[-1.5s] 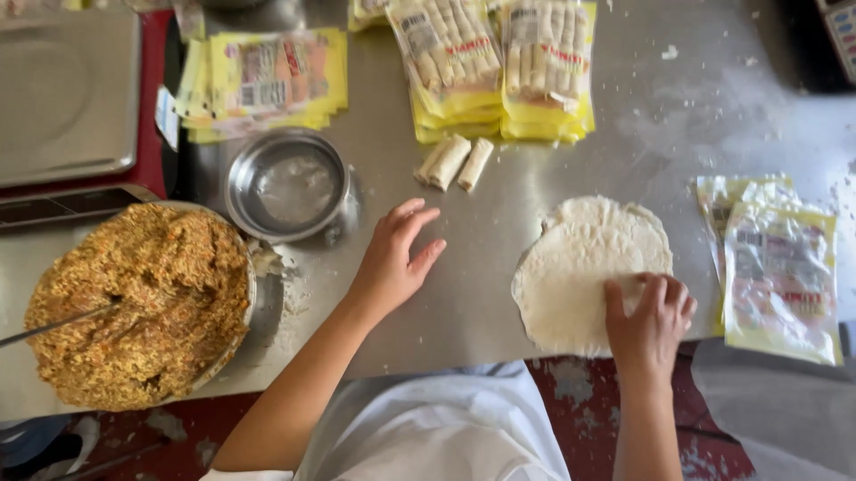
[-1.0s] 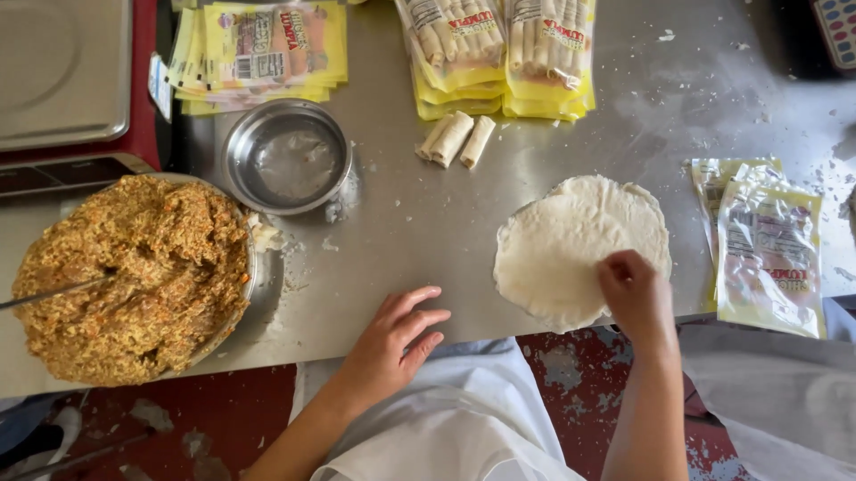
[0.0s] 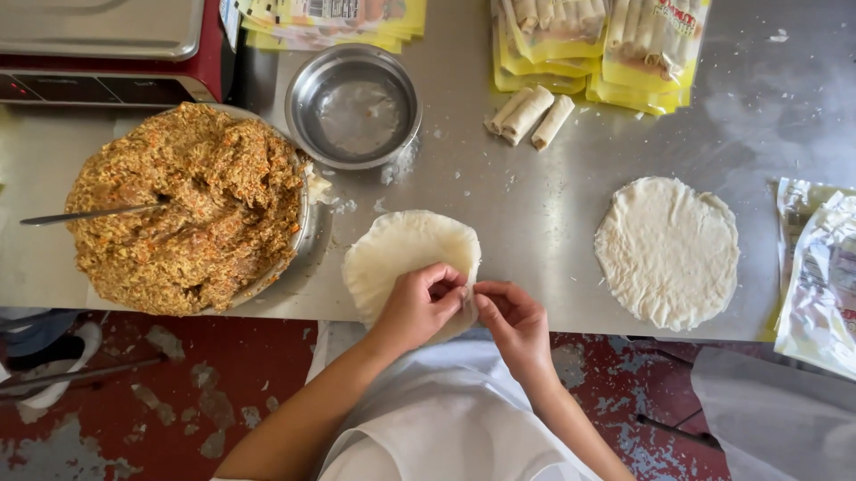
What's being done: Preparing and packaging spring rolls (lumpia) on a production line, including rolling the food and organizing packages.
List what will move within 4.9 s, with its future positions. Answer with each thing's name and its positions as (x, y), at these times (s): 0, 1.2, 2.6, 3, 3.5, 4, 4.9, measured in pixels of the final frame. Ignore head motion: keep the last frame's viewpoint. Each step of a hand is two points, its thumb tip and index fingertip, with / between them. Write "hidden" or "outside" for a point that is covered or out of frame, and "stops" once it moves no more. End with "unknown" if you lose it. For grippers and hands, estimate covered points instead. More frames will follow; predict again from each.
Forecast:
thin white lumpia wrapper / spring roll: (409, 271) (443, 280) (459, 312) (442, 274) stops
metal spoon: (96, 212) (96, 212) (96, 212) (141, 213) (184, 190) (230, 233) hidden
left hand: (463, 293)/(463, 290) (432, 303)/(449, 283) (447, 270)/(440, 265) (110, 249)/(123, 209) (105, 253)/(133, 228) (180, 270)/(192, 255) (274, 307)/(309, 285)
right hand: (474, 299)/(477, 289) (499, 287)/(491, 251) (495, 277)/(509, 243) (475, 304)/(493, 272) (485, 330)/(454, 299) (483, 328)/(454, 298) (487, 331)/(483, 337)

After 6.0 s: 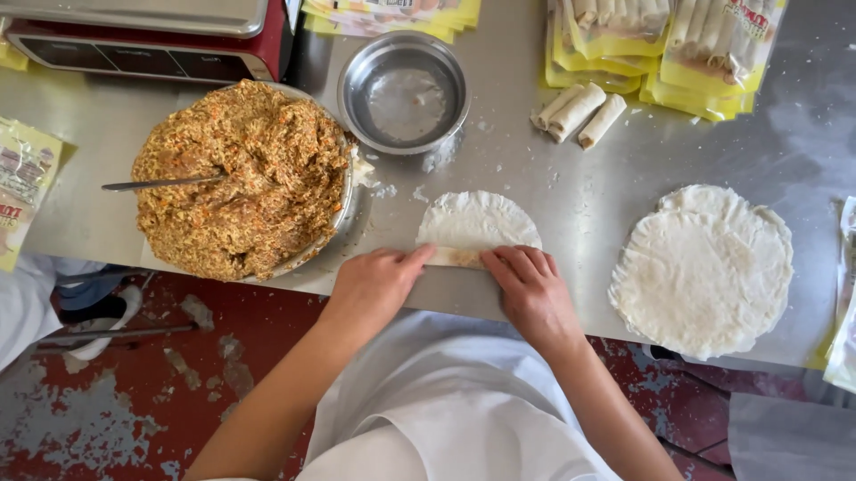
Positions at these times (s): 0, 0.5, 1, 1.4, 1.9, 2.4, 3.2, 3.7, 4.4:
thin white lumpia wrapper / spring roll: (475, 240) (496, 237) (488, 264) (488, 262) (490, 265) (488, 256) (486, 244) (489, 242) (441, 220)
filled yellow lumpia package: (614, 19) (614, 19) (614, 19) (614, 19) (614, 19) (614, 19) (614, 19) (614, 19) outside
left hand: (417, 268)/(427, 252) (472, 273)/(481, 258) (471, 145)/(439, 110) (472, 265)/(486, 215) (477, 302)/(486, 261) (466, 273)/(476, 266) (463, 246)/(471, 240) (468, 253)/(482, 223) (448, 243)/(440, 207)
right hand: (499, 274)/(485, 260) (508, 278)/(507, 267) (495, 298)/(475, 288) (496, 297)/(477, 285) (518, 309)/(524, 280) (515, 284)/(509, 272) (519, 251)/(502, 233) (504, 256)/(498, 210) (623, 67)/(634, 19)

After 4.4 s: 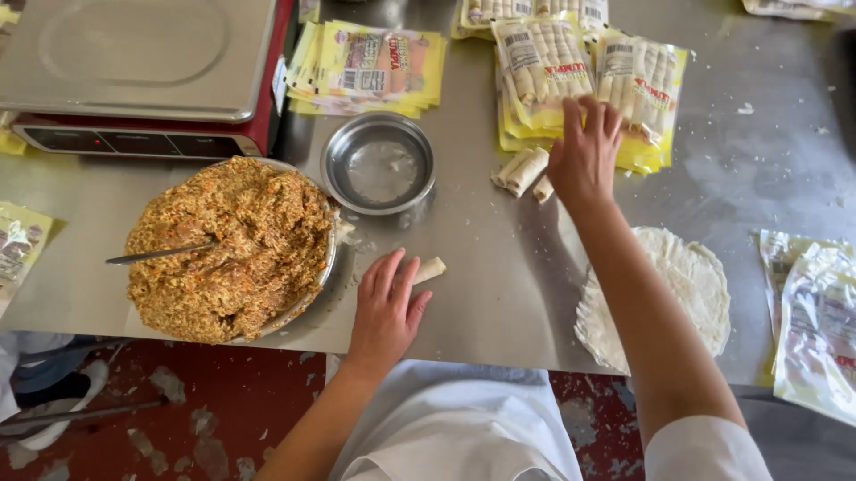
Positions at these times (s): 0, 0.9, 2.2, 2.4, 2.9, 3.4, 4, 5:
thin white lumpia wrapper / spring roll: (421, 273) (422, 274) (422, 284) (422, 284) (422, 284) (422, 284) (421, 285) (429, 345)
filled yellow lumpia package: (546, 72) (542, 300) (513, 304) (512, 303) (515, 302) (515, 303) stops
small spring roll: hidden hidden hidden hidden hidden hidden (488, 274) (530, 237)
left hand: (429, 293)/(420, 261) (423, 295)/(418, 273) (473, 349)/(485, 343) (474, 355)/(485, 348) (485, 345)/(485, 346) (463, 347)/(462, 349) (418, 310)/(422, 281) (421, 347)/(430, 340)
right hand: (565, 139)/(568, 103) (541, 281)/(526, 274) (548, 351)/(562, 310) (544, 354)/(555, 316) (539, 356)/(543, 321) (534, 357)/(532, 330) (498, 270)/(503, 257) (494, 375)/(474, 379)

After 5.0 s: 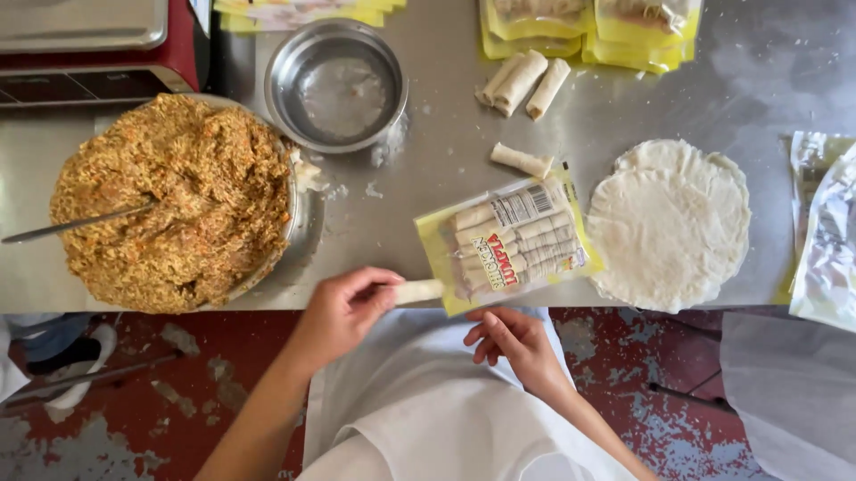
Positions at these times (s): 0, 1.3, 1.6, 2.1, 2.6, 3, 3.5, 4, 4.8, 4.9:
thin white lumpia wrapper / spring roll: (412, 291) (462, 289) (467, 289) (496, 280) hidden hidden hidden hidden hidden hidden
filled yellow lumpia package: (508, 242) (511, 236) (510, 235) (512, 232) (507, 241) (418, 279) outside outside stops
left hand: (401, 296)/(411, 286) (428, 302)/(459, 279) (430, 304)/(444, 297) (425, 289)/(436, 273) (422, 295)/(448, 289) (350, 284)/(361, 312) outside outside outside outside
right hand: (487, 315)/(466, 319) (479, 305)/(470, 323) (479, 305)/(470, 323) (468, 326)/(469, 324) (461, 324)/(438, 314) (424, 357)/(423, 341) (452, 276)/(457, 252) (453, 271)/(456, 252) (459, 271)/(454, 256) (456, 271)/(449, 258)

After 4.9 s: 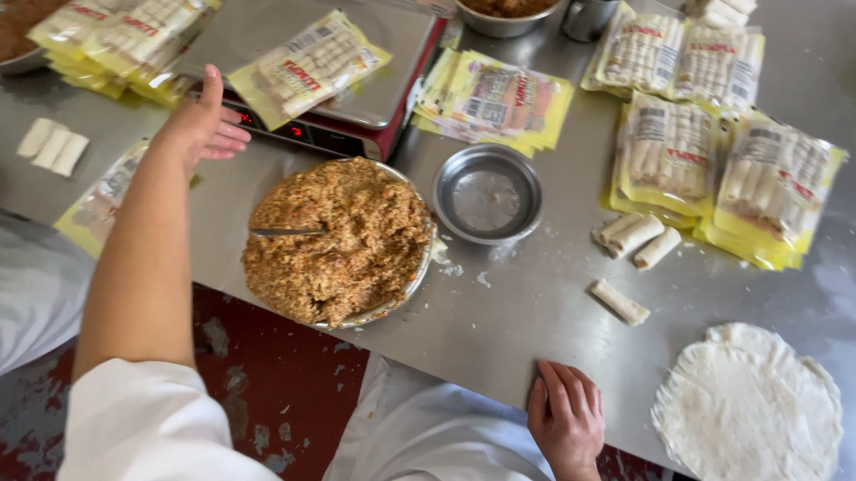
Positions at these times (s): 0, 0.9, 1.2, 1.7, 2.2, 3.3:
filled yellow lumpia package: (309, 69) (449, 66) (718, 129) (680, 133) (664, 136) (664, 136)
left hand: (201, 64)/(240, 127) (472, 2)/(459, 4) (724, 113)/(720, 147) (656, 178)/(677, 144) (663, 242)/(677, 229) (633, 409)/(626, 380)
right hand: (540, 375)/(537, 361) (550, 384)/(552, 367) (556, 392)/(559, 372) (565, 387)/(564, 369) (570, 388)/(567, 369) (780, 443)/(794, 452)

